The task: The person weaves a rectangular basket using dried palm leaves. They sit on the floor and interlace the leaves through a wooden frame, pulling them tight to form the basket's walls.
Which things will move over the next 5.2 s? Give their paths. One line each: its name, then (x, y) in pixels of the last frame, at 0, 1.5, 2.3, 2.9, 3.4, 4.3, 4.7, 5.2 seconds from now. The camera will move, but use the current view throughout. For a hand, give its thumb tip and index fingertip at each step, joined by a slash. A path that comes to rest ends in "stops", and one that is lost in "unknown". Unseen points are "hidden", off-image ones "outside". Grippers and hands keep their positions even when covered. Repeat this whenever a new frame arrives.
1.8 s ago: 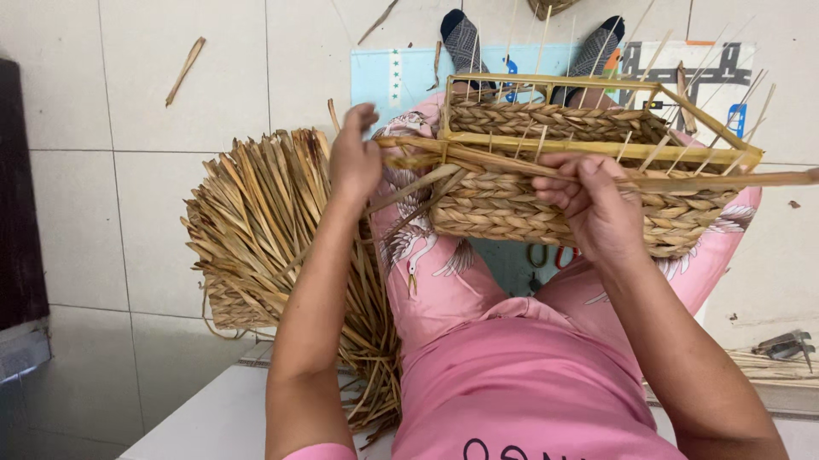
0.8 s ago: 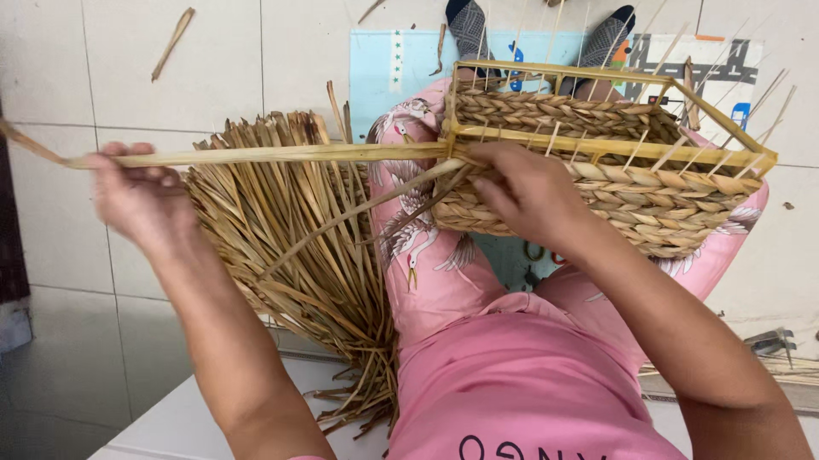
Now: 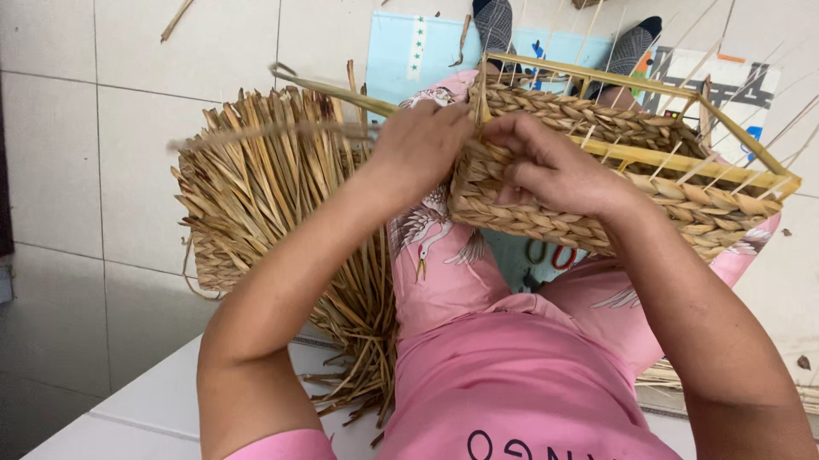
woven rectangular basket with frame: (608, 166) (569, 186) (552, 182) (541, 179) (544, 174) (531, 179) (546, 178) (544, 175)
long dried palm leaf strip: (339, 93) (589, 280) (589, 280) (589, 280) (589, 280) (517, 180) (485, 136) (575, 85)
short brown palm leaf strip: (275, 130) (548, 267) (548, 267) (620, 153) (487, 133) (530, 171) stops
left hand: (450, 150)/(461, 133) (497, 192)/(474, 157) (477, 207)/(455, 169) (624, 195)/(623, 188) (591, 178)/(603, 171) (572, 203)/(578, 190) (559, 166)/(564, 155) (561, 208)/(569, 197)
right hand: (517, 176)/(490, 132) (651, 210)/(655, 200) (648, 209)/(649, 196) (636, 200)/(637, 189) (625, 203)/(622, 185) (617, 180)/(617, 181) (629, 183)/(639, 168) (611, 181)/(623, 179)

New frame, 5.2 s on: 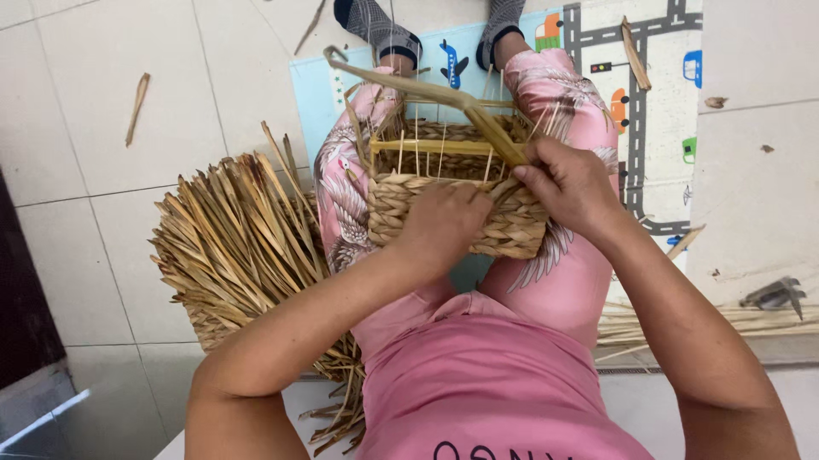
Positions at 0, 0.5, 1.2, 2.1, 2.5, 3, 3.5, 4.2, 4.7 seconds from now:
long dried palm leaf strip: (442, 96) (467, 91) (526, 85) (511, 64) (491, 54) (686, 195) (673, 215) (632, 204) (405, 123)
left hand: (475, 211)/(480, 198) (521, 164)/(526, 157) (525, 167)/(532, 154) (493, 154)/(509, 141) (511, 164)/(518, 163) (501, 160)/(505, 167) (481, 152)/(492, 150) (440, 116)/(453, 106) (331, 52)/(316, 2)
right hand: (519, 170)/(531, 165) (528, 179)/(535, 174) (537, 179)/(555, 151) (528, 170)/(533, 164) (518, 178)/(525, 161) (546, 172)/(563, 162) (581, 175)/(571, 176) (568, 179)/(568, 175) (552, 193)/(568, 144)

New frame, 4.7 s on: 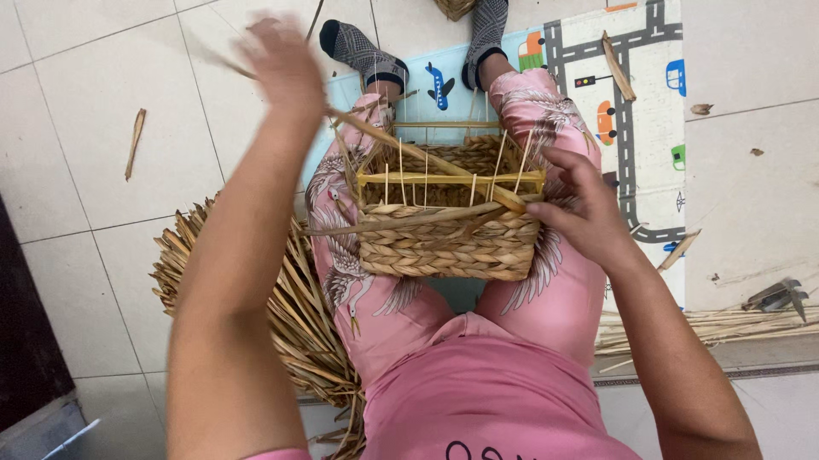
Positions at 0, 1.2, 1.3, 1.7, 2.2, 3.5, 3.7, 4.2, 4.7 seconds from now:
long dried palm leaf strip: (390, 141) (369, 131) (368, 134) (366, 139) (347, 138) (655, 202) (653, 184) (610, 159) (605, 165)
short brown palm leaf strip: (397, 224) (397, 224) (397, 224) (397, 224) (397, 224) (397, 224) (397, 224) (377, 215) (360, 207)
left hand: (314, 76)/(297, 30) (467, 159)/(469, 170) (474, 145)/(474, 164) (496, 131)/(484, 138) (489, 223)/(496, 202) (492, 190)/(486, 183) (480, 205)/(481, 194) (471, 184)/(475, 175) (473, 205)/(474, 191)
right hand: (536, 206)/(549, 156) (468, 201)/(474, 190) (463, 210)/(467, 201) (465, 204)/(467, 190) (506, 225)/(500, 192) (619, 221)/(605, 233) (531, 205)/(529, 194) (502, 186)/(511, 176) (498, 183)/(510, 175)

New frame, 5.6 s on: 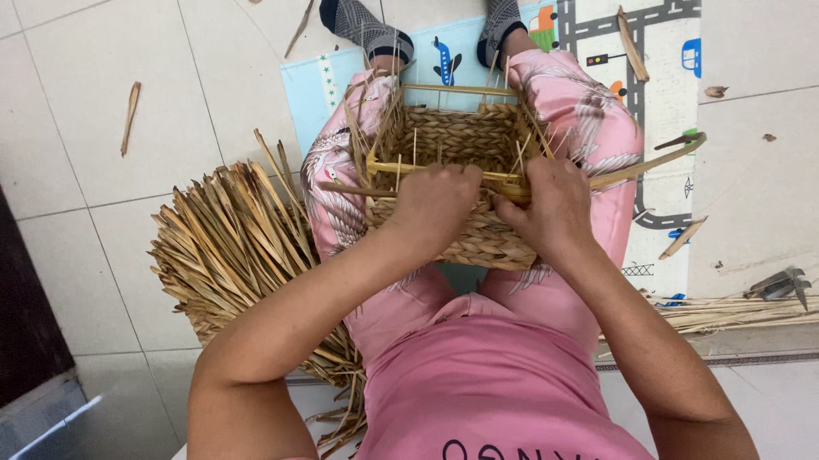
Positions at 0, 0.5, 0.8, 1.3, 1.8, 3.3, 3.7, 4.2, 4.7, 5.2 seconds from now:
woven rectangular basket with frame: (454, 172) (459, 155) (451, 160) (460, 166) (461, 161) (460, 161) (453, 168) (452, 165) (453, 162) (470, 170)
long dried palm leaf strip: (627, 172) (634, 157) (623, 183) (625, 184) (625, 178) (545, 315) stops
short brown palm leaf strip: (371, 192) (358, 221) (370, 231) hidden hidden (531, 218) hidden hidden hidden (581, 216)
left hand: (463, 191)/(463, 182) (460, 217)/(455, 202) (472, 202)/(471, 190) (462, 192)/(459, 183) (481, 188)/(469, 169) (553, 172)/(536, 185) (544, 151)/(530, 168) (505, 172)/(515, 167) (507, 174)/(517, 165) (496, 173)/(498, 160)
right hand: (501, 202)/(527, 182) (504, 220)/(525, 200) (504, 224)/(529, 208) (500, 222)/(523, 210) (497, 222)/(522, 204) (551, 236)/(561, 235) (538, 215)/(541, 209) (528, 217)/(536, 202) (476, 235)/(465, 215) (622, 229)/(622, 220)

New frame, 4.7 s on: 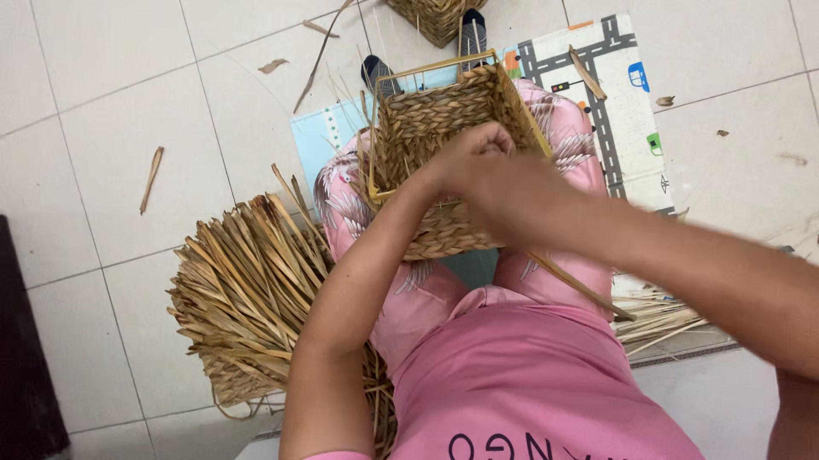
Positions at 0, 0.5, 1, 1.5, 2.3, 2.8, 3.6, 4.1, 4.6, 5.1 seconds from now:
woven rectangular basket with frame: (454, 156) (472, 146) (470, 145) stops
long dried palm leaf strip: (563, 277) (563, 277) (563, 277) (525, 227) (549, 254) (526, 206) (664, 127) (673, 179) (667, 148) (534, 179)
short brown palm leaf strip: hidden (576, 189) (570, 191) (601, 180) (604, 170) (602, 168) (596, 214) (593, 243) (556, 254) (569, 248)
left hand: (504, 161)/(512, 153) (494, 146)/(495, 135) (530, 189)/(530, 184) (529, 185)/(523, 174) (504, 188)/(518, 169) (509, 183)/(518, 174) (513, 178)/(514, 168) (511, 190)/(519, 177) (519, 182)/(524, 168) (522, 176)/(522, 173)
right hand: (483, 203)/(471, 188) (616, 196)/(615, 189) (604, 201)/(600, 193) (520, 244)/(533, 226) (525, 186)/(531, 178) (547, 217)/(545, 205) (542, 193)/(554, 192) (522, 177)/(516, 159) (552, 193)/(554, 184) (536, 185)/(549, 182)

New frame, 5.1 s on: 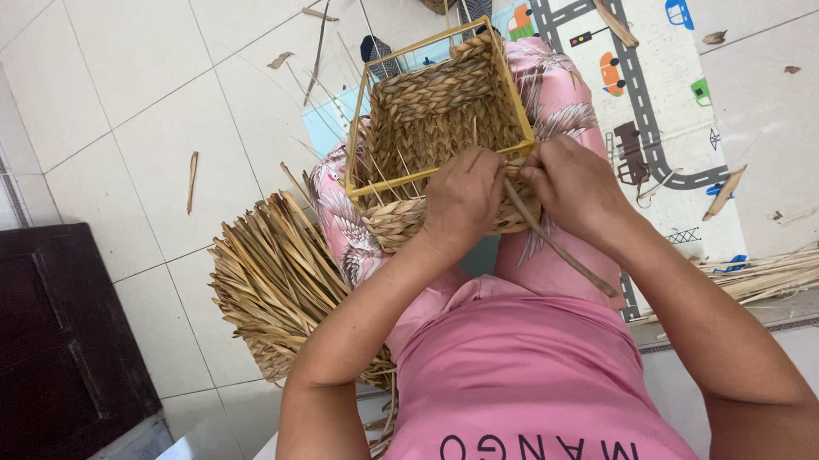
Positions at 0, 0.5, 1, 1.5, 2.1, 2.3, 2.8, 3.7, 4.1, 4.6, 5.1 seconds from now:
woven rectangular basket with frame: (439, 134) (438, 135) (433, 133) (428, 135) (427, 135) (429, 137) (433, 138) (437, 137) (441, 139) (438, 140) (489, 151)
long dried palm leaf strip: (522, 166) (566, 179) (629, 173) (524, 192) (527, 195) (543, 205) (583, 230) (583, 230) (583, 230) (729, 121) (551, 253)
short brown palm leaf strip: (557, 245) (576, 178) (597, 108) hidden hidden hidden hidden (585, 133) (613, 151) hidden hidden
left hand: (500, 168)/(499, 165) (506, 164)/(511, 155) (499, 164)/(503, 155) (507, 167)/(512, 150) (508, 178)/(506, 159) (511, 178)/(511, 161) (511, 155)/(516, 137) (514, 150)/(515, 116) (544, 145)/(555, 139) (546, 147)/(542, 134) (425, 250)/(441, 221)
right hand: (526, 171)/(541, 167) (539, 193)/(529, 185) (523, 181)/(530, 161) (530, 165)/(531, 157) (522, 168)/(517, 153) (526, 171)/(524, 152) (536, 151)/(531, 136) (599, 131)/(598, 135) (598, 166)/(599, 162) (562, 140)/(587, 129) (620, 18)/outside

